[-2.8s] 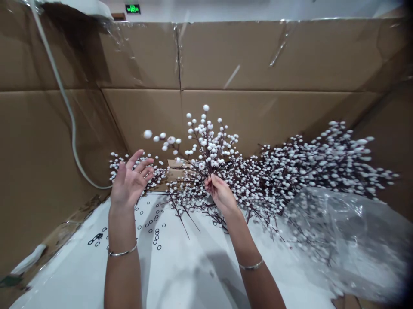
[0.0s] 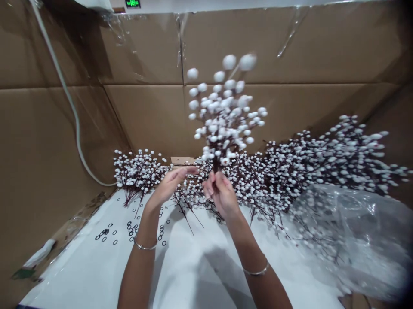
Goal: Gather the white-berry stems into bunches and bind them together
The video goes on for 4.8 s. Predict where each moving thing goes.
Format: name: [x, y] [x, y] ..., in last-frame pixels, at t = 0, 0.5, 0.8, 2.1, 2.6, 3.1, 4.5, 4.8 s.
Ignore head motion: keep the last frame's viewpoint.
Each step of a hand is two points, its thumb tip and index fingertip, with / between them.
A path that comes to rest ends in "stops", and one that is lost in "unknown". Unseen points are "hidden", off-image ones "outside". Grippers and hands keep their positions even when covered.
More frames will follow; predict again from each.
bunch of white-berry stems: [223, 122] [303, 111] [311, 112] [305, 108] [214, 131] [203, 141] [223, 131] [218, 133]
single white-berry stem: hidden hidden hidden [154, 192] [156, 148] [183, 138] hidden hidden
single white-berry stem: hidden hidden hidden hidden hidden hidden [135, 169] [176, 174]
left hand: [188, 170]/[196, 171] [177, 181]/[178, 181] unknown
right hand: [217, 173]/[213, 183] [260, 165]/[250, 172] [267, 163]/[256, 171] [265, 162]/[254, 173] [214, 173]/[207, 182] [205, 176]/[200, 185] [219, 169]/[215, 180] [216, 171]/[212, 180]

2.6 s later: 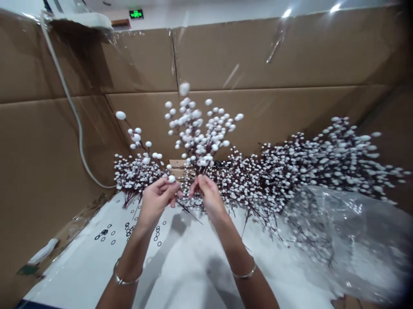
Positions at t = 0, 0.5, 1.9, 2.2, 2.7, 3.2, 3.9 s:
bunch of white-berry stems: [201, 136] [192, 145] [210, 136] [206, 137] [211, 137] [213, 139] [192, 144]
single white-berry stem: [147, 152] [173, 143] hidden hidden hidden hidden hidden
single white-berry stem: hidden hidden [129, 172] [169, 176] [172, 209] [174, 204] [164, 147]
left hand: [178, 184]/[174, 187] [189, 171]/[185, 173] [143, 180]/[143, 183] [171, 183]/[168, 188] [177, 199]/[172, 205] [184, 193]/[180, 201] [176, 160]/[176, 162]
right hand: [201, 175]/[196, 184] [193, 178]/[190, 186] [207, 171]/[204, 182] [204, 173]/[202, 182] [208, 171]/[205, 180] [208, 171]/[204, 180] [193, 178]/[191, 186]

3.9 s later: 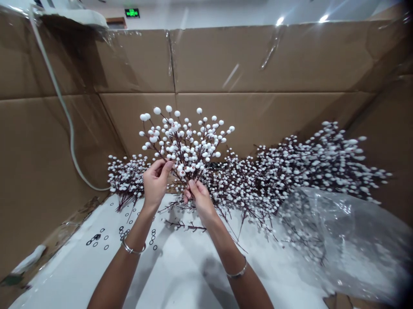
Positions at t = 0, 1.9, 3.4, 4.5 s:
bunch of white-berry stems: [190, 146] [146, 150] [177, 153] [183, 151]
left hand: [173, 163]/[173, 164] [175, 202]/[184, 200] [137, 149]/[134, 144] [143, 137]/[139, 132]
right hand: [190, 180]/[188, 188] [175, 202]/[177, 210] [184, 185]/[184, 195] [188, 181]/[186, 190]

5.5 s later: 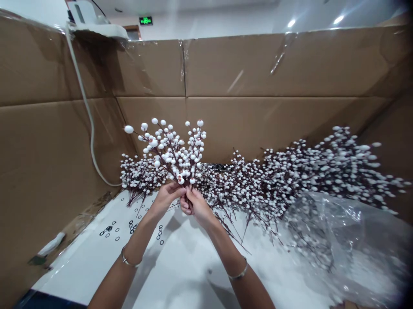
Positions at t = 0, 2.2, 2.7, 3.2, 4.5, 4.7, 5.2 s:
bunch of white-berry stems: [174, 153] [153, 157] [162, 156] [163, 157] [290, 130] [297, 126] [308, 131]
left hand: [187, 189]/[186, 187] [147, 194]/[157, 192] unknown
right hand: [186, 187]/[185, 195] [178, 205]/[184, 220] [180, 202]/[186, 217] [176, 201]/[180, 217] [241, 174]/[235, 183] [247, 174]/[241, 184] [253, 173]/[247, 185]

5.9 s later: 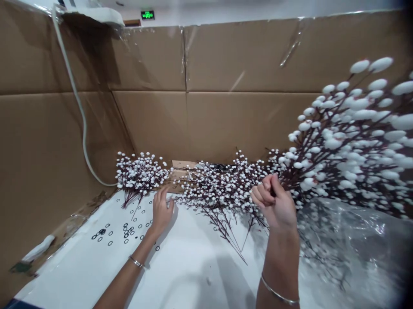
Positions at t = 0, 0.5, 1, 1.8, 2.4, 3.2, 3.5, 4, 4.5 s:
bunch of white-berry stems: [339, 137] [374, 137] [176, 152] [167, 154] [153, 143] [152, 143] [154, 142] [155, 144] [105, 131]
single white-berry stem: hidden hidden hidden hidden hidden [399, 130] [401, 119] [261, 185] [149, 277]
single white-berry stem: hidden hidden hidden hidden hidden [366, 139] [365, 132] [235, 183] [190, 246]
left hand: [171, 197]/[171, 186] [193, 196]/[192, 183] [207, 196]/[205, 188] [201, 191]/[198, 193] [188, 175]/[178, 188] [188, 177]/[177, 187] [188, 177]/[177, 188] [190, 178]/[183, 186] [154, 170]/[143, 183]
right hand: [275, 174]/[269, 189] [289, 175]/[280, 186] [186, 199]/[179, 200] [184, 203]/[178, 192] [280, 173]/[271, 171] outside outside [256, 155]/[258, 154] [177, 209]/[165, 204]

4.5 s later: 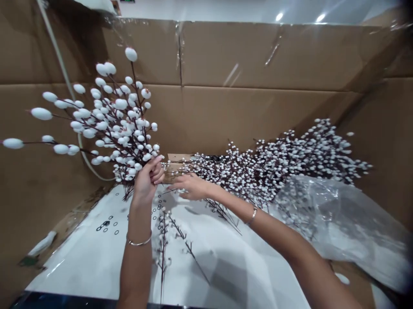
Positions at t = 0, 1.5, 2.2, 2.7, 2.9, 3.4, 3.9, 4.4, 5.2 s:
bunch of white-berry stems: [116, 122] [156, 132] [143, 130] [151, 129] [183, 140] [201, 152] [209, 156] [215, 156] [183, 141]
single white-berry stem: [163, 249] [192, 176] [200, 166] [223, 160] [230, 157] [235, 158] [236, 156] [238, 154] hidden
left hand: [162, 158]/[152, 170] [179, 159]/[173, 167] [172, 159]/[166, 165] [182, 159]/[175, 168] [202, 166]/[197, 174] [211, 176]/[209, 179] [218, 180]/[217, 185] [226, 190]/[222, 189] [201, 165]/[192, 179]
right hand: [182, 194]/[169, 191] [198, 182]/[199, 183] [209, 175]/[209, 177] [224, 166]/[222, 165] [229, 165]/[227, 164] [230, 166]/[228, 166] [234, 165]/[233, 165] [233, 167]/[232, 165] [223, 177]/[219, 179]

